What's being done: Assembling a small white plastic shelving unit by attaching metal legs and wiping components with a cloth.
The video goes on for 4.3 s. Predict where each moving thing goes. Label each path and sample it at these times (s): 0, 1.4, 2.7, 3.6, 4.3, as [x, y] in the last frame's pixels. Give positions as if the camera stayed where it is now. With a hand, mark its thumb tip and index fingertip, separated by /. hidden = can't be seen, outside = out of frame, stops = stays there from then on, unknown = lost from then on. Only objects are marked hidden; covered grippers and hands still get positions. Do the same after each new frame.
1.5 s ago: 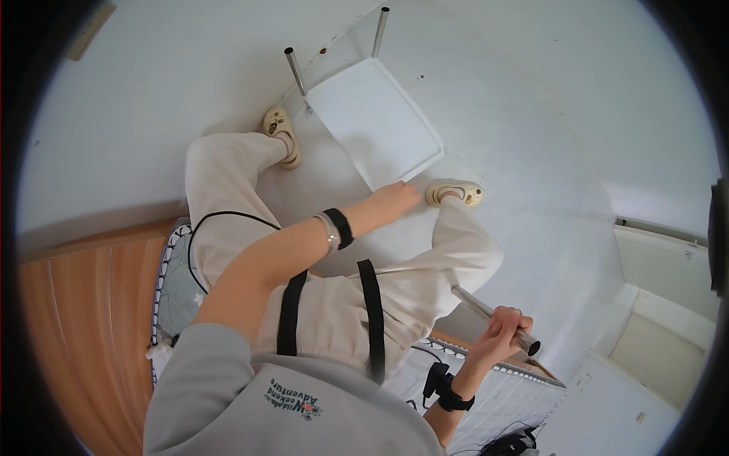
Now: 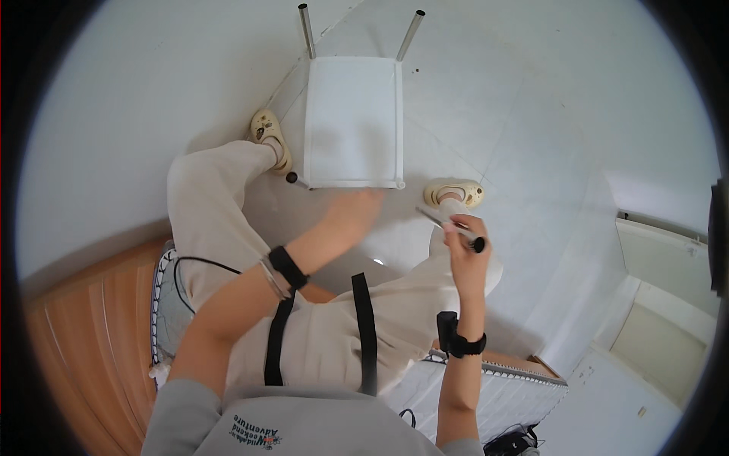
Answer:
metal tube leg: [450, 228] [409, 219] [417, 206] [410, 191] [410, 191]
white shelf base with metal legs: [354, 122] [348, 138] [347, 144] [316, 133] [316, 133]
left hand: [364, 217]/[371, 198] [334, 207]/[343, 186] [329, 215]/[345, 190] [340, 213]/[341, 203] [189, 409]/[186, 418]
right hand: [447, 232]/[455, 223] [401, 195]/[401, 204] [396, 195]/[398, 200] [481, 204]/[478, 201] [398, 223]/[397, 219]

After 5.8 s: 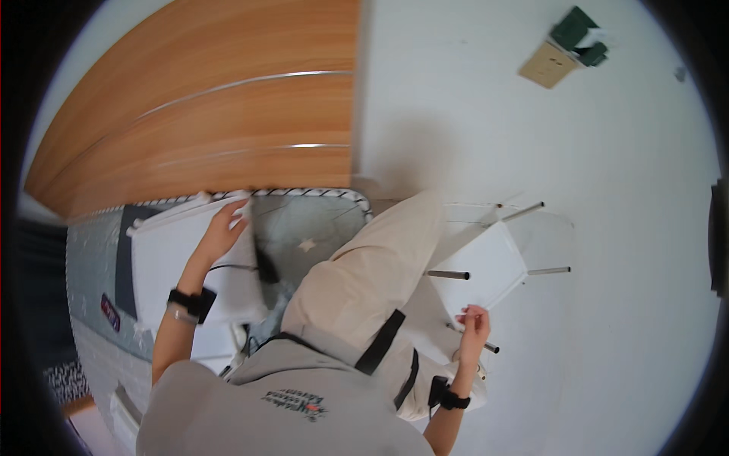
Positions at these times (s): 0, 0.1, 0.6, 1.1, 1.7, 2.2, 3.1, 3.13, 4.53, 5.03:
white plastic shelf tray: [196, 262] [197, 264] [210, 270] [208, 274] [188, 216] [212, 180] [392, 264] [405, 264] [469, 310] [470, 309]
left hand: [241, 220]/[238, 197] [227, 210]/[221, 194] [148, 278]/[138, 289] [138, 276]/[136, 285] [99, 218]/[103, 218] [87, 146]/[93, 134] [276, 145]/[285, 128] [299, 146]/[307, 126] [435, 219]/[430, 224] [431, 221]/[428, 228]
right hand: [472, 312]/[469, 310] [471, 302]/[468, 301] [410, 264]/[407, 262] [298, 239]/[301, 235] [317, 247]/[311, 222] [384, 260]/[391, 241] [527, 361]/[533, 350] [529, 368]/[535, 358] [477, 398]/[487, 390] [472, 400]/[488, 392]

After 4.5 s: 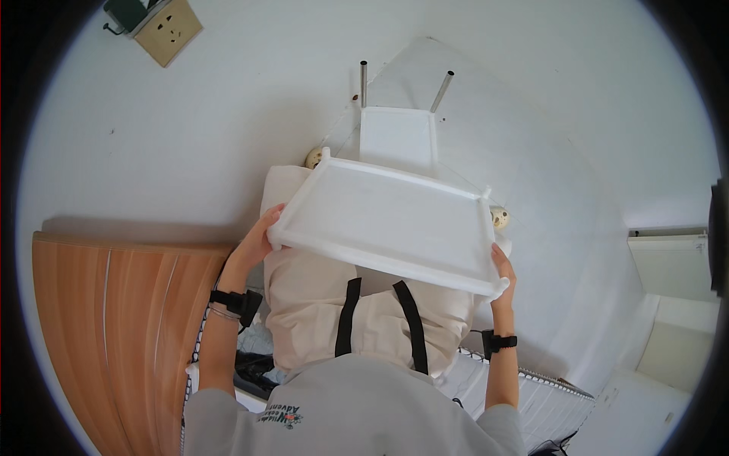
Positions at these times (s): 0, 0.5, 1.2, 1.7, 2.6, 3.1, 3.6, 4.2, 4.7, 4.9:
metal tube leg: hidden hidden hidden hidden [466, 195] [474, 174] [480, 166] [483, 168] [480, 161] [479, 159]
white shelf base with metal legs: [398, 148] [398, 148] [398, 148] [400, 165] [404, 201] [414, 195] [410, 183] [408, 181] [403, 188] [405, 190]
white plastic shelf tray: [390, 222] [392, 218] [379, 206] [346, 142] [340, 126] [340, 133] [335, 129] [330, 127] [325, 131] [331, 132]
left hand: [274, 210]/[287, 207] [274, 215]/[289, 213] [259, 214]/[270, 195] [203, 216]/[215, 183] [206, 220]/[210, 186] [210, 216]/[212, 185] [202, 219]/[206, 190] [194, 221]/[196, 192] [189, 229]/[189, 198] [189, 228]/[189, 196]
right hand: [493, 265]/[493, 250] [496, 264]/[502, 244] [480, 259]/[474, 251] [424, 217]/[422, 217] [398, 224]/[399, 222] [443, 224]/[440, 220] [447, 220]/[448, 216] [448, 224]/[448, 222] [472, 222]/[471, 221] [479, 222]/[478, 223]

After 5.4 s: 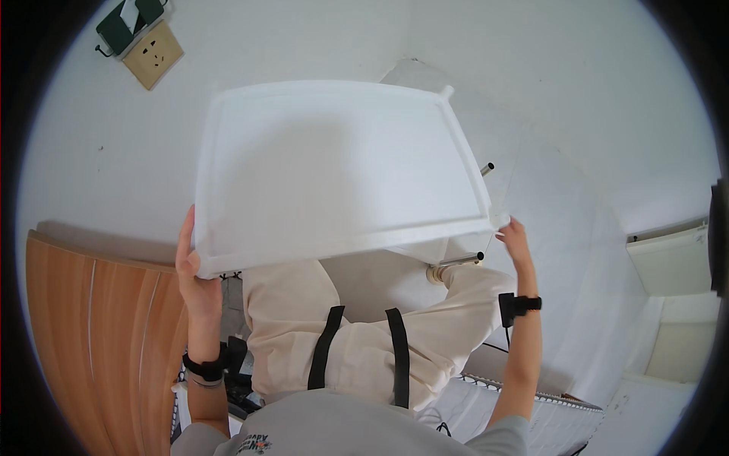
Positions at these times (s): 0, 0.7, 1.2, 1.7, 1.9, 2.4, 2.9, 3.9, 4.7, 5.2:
white plastic shelf tray: [339, 171] [377, 162] [408, 178] [416, 166] [417, 162] [417, 165] [420, 168] stops
left hand: [188, 249]/[196, 209] [242, 152]/[262, 130] [303, 136]/[326, 152] [307, 150]/[314, 151] [305, 155]/[312, 156] [307, 153]/[314, 154] [309, 154]/[303, 163] [309, 160]/[286, 171] stops
right hand: [502, 221]/[495, 220] [516, 226]/[513, 221] [516, 227]/[514, 227] [518, 219]/[517, 216] [517, 220]/[516, 217] [514, 220]/[511, 219] [507, 219]/[505, 218] [484, 266]/[489, 254] [483, 262]/[485, 251] [478, 259]/[486, 249]

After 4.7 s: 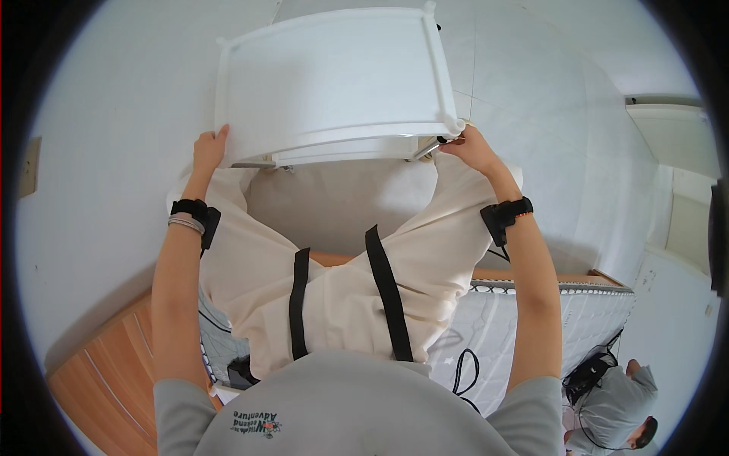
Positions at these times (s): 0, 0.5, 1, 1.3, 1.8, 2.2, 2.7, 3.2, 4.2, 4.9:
left hand: [227, 124]/[216, 146] [228, 125]/[216, 147] [229, 127]/[218, 147] [229, 127]/[217, 148] [229, 128]/[218, 147] [229, 128]/[223, 146] [226, 124]/[229, 141] [229, 126]/[225, 145] [234, 111]/[231, 125] [322, 132]/[309, 141]
right hand: [441, 146]/[441, 133] [436, 144]/[443, 131] [442, 145]/[444, 133] [461, 111]/[456, 115] [437, 93]/[452, 108] [439, 95]/[455, 106] [444, 113]/[456, 122] [444, 114]/[455, 128] [446, 118]/[450, 126] [439, 119]/[445, 125]

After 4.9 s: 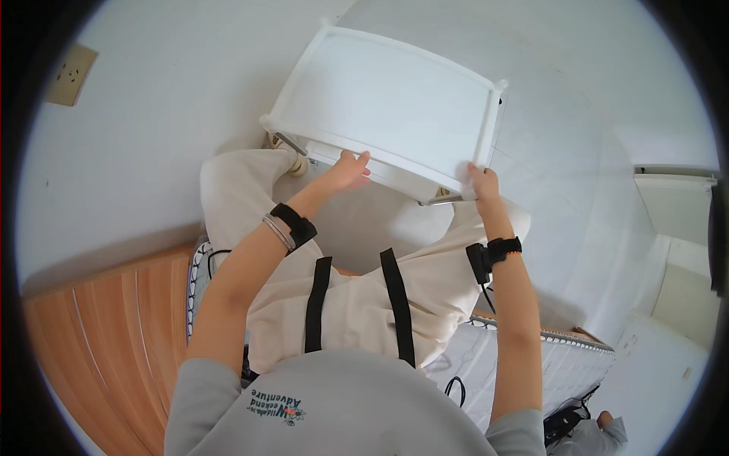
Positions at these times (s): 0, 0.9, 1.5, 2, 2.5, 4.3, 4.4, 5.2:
metal tube leg: hidden [479, 164] [463, 166] [451, 185] hidden hidden hidden hidden
white shelf base with metal legs: [382, 174] [396, 173] [406, 172] [395, 175] hidden [378, 179] stops
white plastic shelf tray: [387, 106] [409, 84] [403, 86] [410, 87] [408, 102] [395, 112] [397, 112] [381, 107]
left hand: [368, 151]/[350, 156] [352, 98]/[339, 92] [357, 172]/[346, 138] [336, 162]/[338, 125] [298, 95]/[292, 70] [283, 162]/[283, 125] [283, 158]/[284, 122] [282, 141]/[274, 140]
right hand: [469, 164]/[473, 171] [398, 163]/[403, 176] [484, 157]/[489, 140] [472, 173]/[471, 167] [354, 206]/[356, 195] [490, 179]/[500, 179] [493, 177]/[502, 179] [485, 164]/[493, 173]

